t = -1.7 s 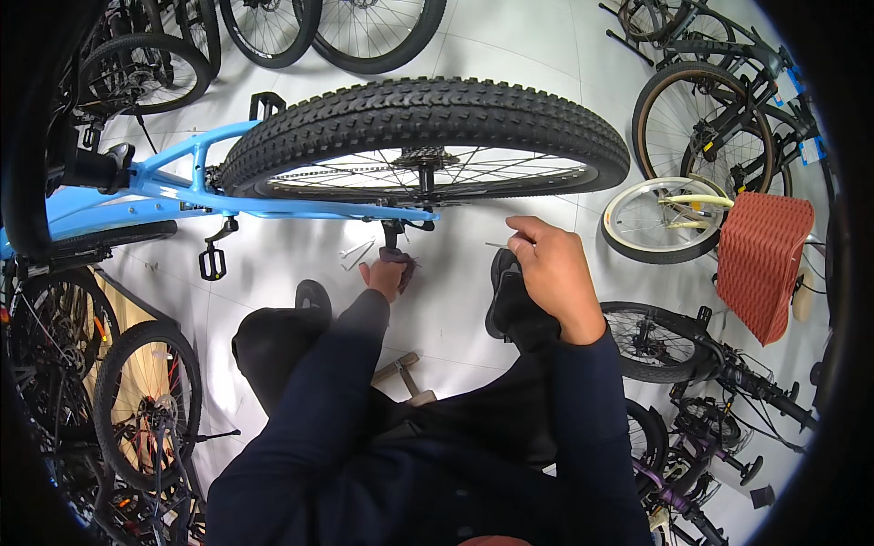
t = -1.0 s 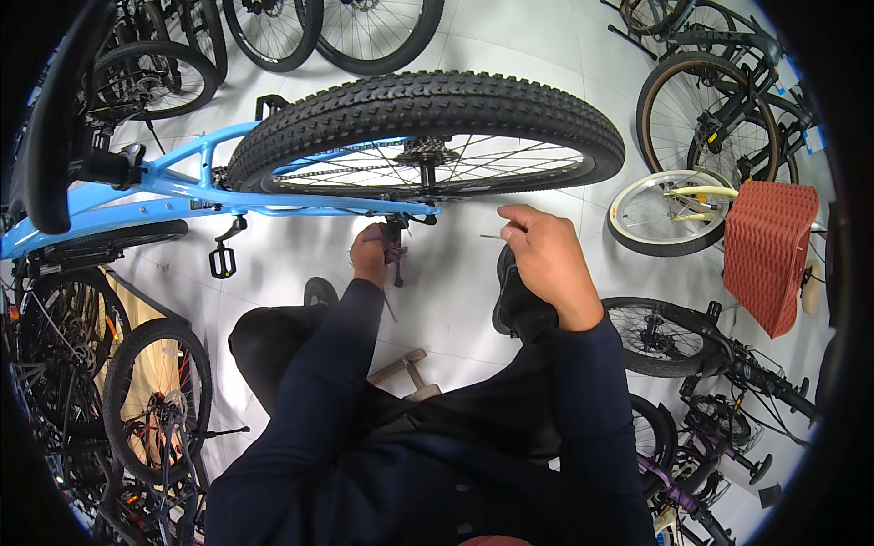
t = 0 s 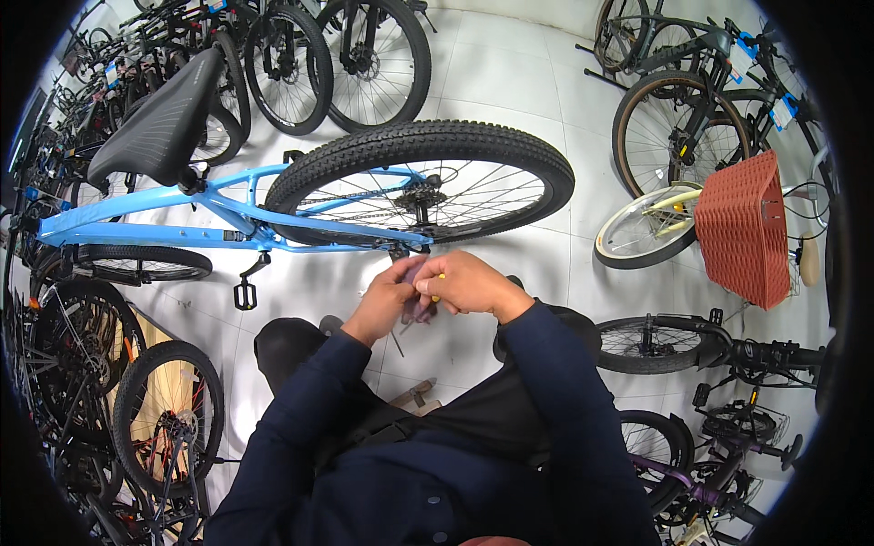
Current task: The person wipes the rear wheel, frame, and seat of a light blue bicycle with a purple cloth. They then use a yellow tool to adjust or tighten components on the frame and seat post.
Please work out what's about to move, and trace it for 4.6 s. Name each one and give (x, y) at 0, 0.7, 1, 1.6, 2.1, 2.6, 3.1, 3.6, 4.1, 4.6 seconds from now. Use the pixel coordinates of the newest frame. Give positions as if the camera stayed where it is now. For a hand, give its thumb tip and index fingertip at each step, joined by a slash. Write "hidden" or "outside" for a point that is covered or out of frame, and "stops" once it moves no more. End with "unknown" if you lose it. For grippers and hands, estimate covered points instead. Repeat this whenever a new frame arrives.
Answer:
purple cloth: (415, 295) (408, 269) (406, 216) (434, 203) (315, 245) (449, 209) (393, 216) (468, 198) (465, 210) (368, 230)
yellow-handled hex tool: (436, 289) (366, 246) (250, 242) (279, 233) (281, 242) (290, 239) (298, 228) (305, 228) (294, 238) (288, 242)
light blue bicycle: (259, 212) (259, 212) (259, 212) (261, 212) (253, 213) (260, 206) (264, 197) (268, 196) (264, 210) (260, 213)
left hand: (418, 291)/(427, 265) (372, 240)/(392, 227) (260, 221)/(272, 222) (305, 214)/(309, 219) (326, 240)/(324, 228) (311, 222)/(318, 227) (325, 219)/(331, 222) (327, 217)/(335, 218) (320, 223)/(323, 229) (312, 225)/(314, 230)
right hand: (425, 287)/(422, 293) (402, 280)/(402, 242) (413, 203)/(404, 195) (463, 170)/(443, 158) (325, 215)/(313, 208) (471, 186)/(453, 170) (420, 188)/(406, 176) (491, 179)/(480, 162) (495, 181)/(474, 170) (388, 203)/(374, 196)

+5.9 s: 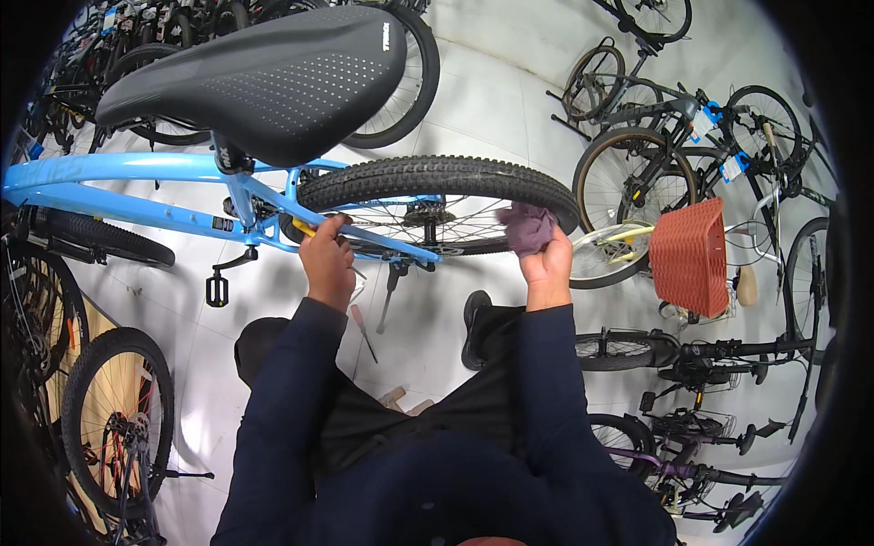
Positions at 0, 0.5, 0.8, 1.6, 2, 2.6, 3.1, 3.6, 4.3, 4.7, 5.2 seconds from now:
purple cloth: (527, 227) (394, 227) (532, 230) (532, 230) (452, 222) (528, 229) (376, 227) (469, 220) (548, 218) (545, 205) (574, 265)
left hand: (337, 219)/(333, 223) (330, 213)/(330, 218) (333, 214)/(340, 221) (334, 217)/(333, 223) (333, 216)/(329, 222) (333, 217)/(329, 222) (329, 212)/(331, 215) (337, 211)/(331, 214) (330, 203)/(331, 207) stops
right hand: (537, 212)/(525, 197) (439, 203)/(435, 194) (549, 216)/(535, 201) (549, 215)/(537, 202) (472, 204)/(468, 195) (547, 218)/(536, 202) (413, 201)/(411, 191) (501, 206)/(492, 193) (564, 195)/(564, 188) (552, 183)/(554, 182) (592, 247)/(593, 245)

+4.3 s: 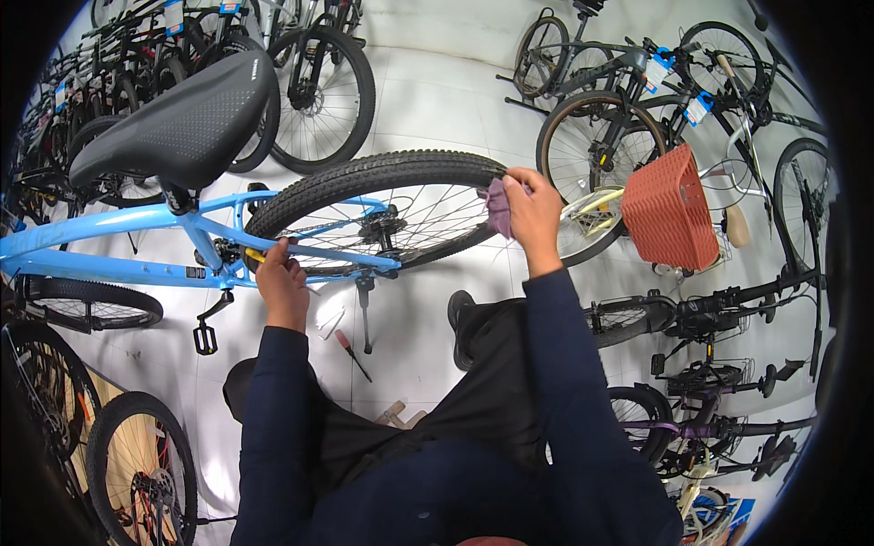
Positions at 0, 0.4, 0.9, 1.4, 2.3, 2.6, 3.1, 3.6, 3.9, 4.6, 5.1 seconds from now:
purple cloth: (498, 207) (492, 195) (546, 246) (503, 242) (401, 289) (390, 285) (387, 282) (412, 189) (550, 264) (472, 214) (447, 250)
yellow-handled hex tool: (255, 255) (254, 255) (254, 255) (298, 276) (361, 285) (348, 284) (347, 282) (333, 274) (321, 275) (222, 273) (234, 258)
left hand: (281, 240)/(284, 243) (279, 239)/(289, 242) (281, 240)/(286, 243) (327, 276)/(329, 270) (392, 295)/(392, 290) (379, 293)/(380, 283) (376, 289)/(377, 279) (357, 275)/(365, 265) (344, 275)/(354, 269) (240, 253)/(243, 250) (259, 243)/(255, 251)
right hand: (510, 180)/(509, 172) (494, 171)/(497, 169) (561, 224)/(562, 222) (517, 215)/(508, 217) (469, 222)/(457, 172) (531, 244)/(541, 235) (514, 225)/(515, 210) (428, 218)/(418, 184) (554, 250)/(563, 252) (479, 200)/(479, 194) (453, 237)/(455, 234)

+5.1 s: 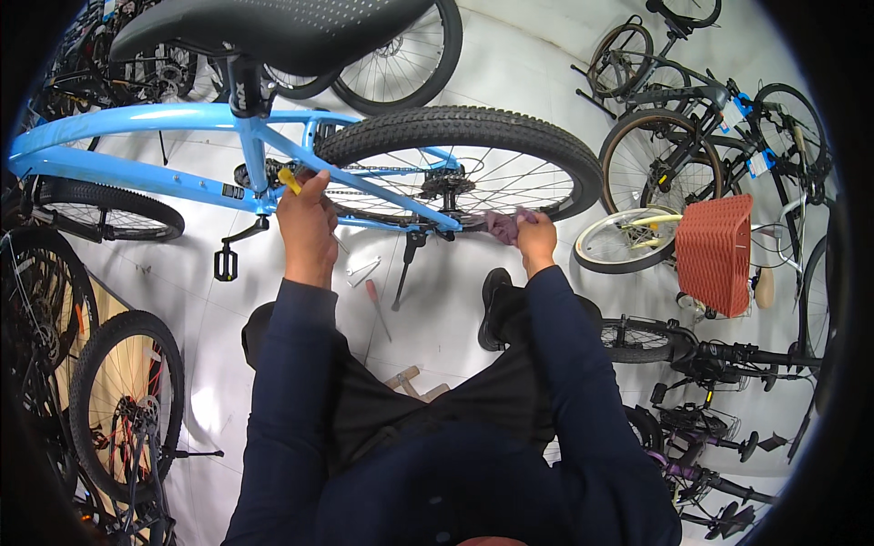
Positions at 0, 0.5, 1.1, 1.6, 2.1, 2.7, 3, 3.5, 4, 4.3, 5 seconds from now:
purple cloth: (505, 225) (446, 273) (500, 236) (509, 221) (581, 138) (382, 187) (403, 190) (433, 173) (470, 185) (474, 187) (509, 196)
yellow-handled hex tool: (289, 182) (290, 180) (234, 195) (216, 171) (262, 154) (262, 149) (261, 150) (258, 154) (250, 159) stops
light blue bicycle: (277, 157) (274, 156) (267, 158) (263, 151) (272, 145) (273, 143) (270, 141) (272, 149) (268, 154) stops
left hand: (323, 171)/(316, 179) (321, 171)/(327, 170) (257, 170)/(269, 171) (231, 146)/(237, 143) (298, 134)/(294, 147) (302, 129)/(307, 145) (300, 129)/(306, 141) (292, 133)/(294, 150) (278, 139)/(287, 149) (275, 138)/(283, 145) (274, 136)/(280, 145)
right hand: (515, 213)/(517, 211) (471, 238)/(465, 230) (532, 201)/(523, 204) (529, 199)/(521, 204) (608, 144)/(616, 131) (413, 163)/(411, 156) (437, 171)/(431, 158) (447, 168)/(456, 161) (500, 177)/(499, 167) (510, 175)/(511, 168) (542, 187)/(543, 179)

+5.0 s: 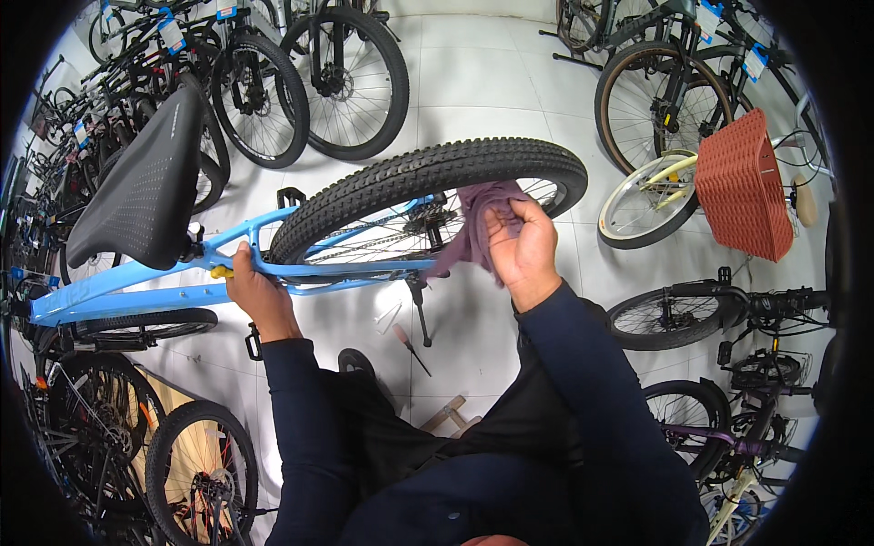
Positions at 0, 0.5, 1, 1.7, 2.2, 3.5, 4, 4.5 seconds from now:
purple cloth: (478, 222) (480, 216) (486, 206) (476, 205) (480, 223) (510, 215) (502, 214) (484, 214)
right hand: (511, 200)/(510, 191) (524, 209)/(524, 202) (509, 199)/(515, 188) (495, 204)/(502, 190) (519, 212)/(519, 200) (545, 196)/(544, 187) (535, 203)/(530, 195) (509, 205)/(510, 193)

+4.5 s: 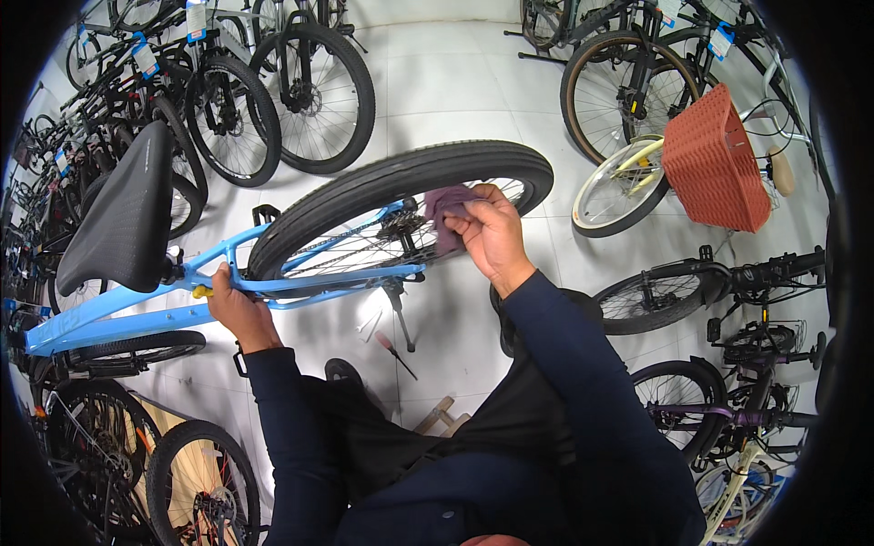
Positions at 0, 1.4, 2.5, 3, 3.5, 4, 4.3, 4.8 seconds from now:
purple cloth: (448, 214) (457, 221) (470, 212) (492, 218) (443, 230) (451, 218) (467, 229) (459, 219)
right hand: (471, 203)/(472, 191) (488, 187)/(484, 184) (482, 181)/(482, 174) (508, 188)/(504, 181) (467, 201)/(463, 192) (471, 183)/(475, 178) (497, 197)/(483, 185) (475, 189)/(482, 182)

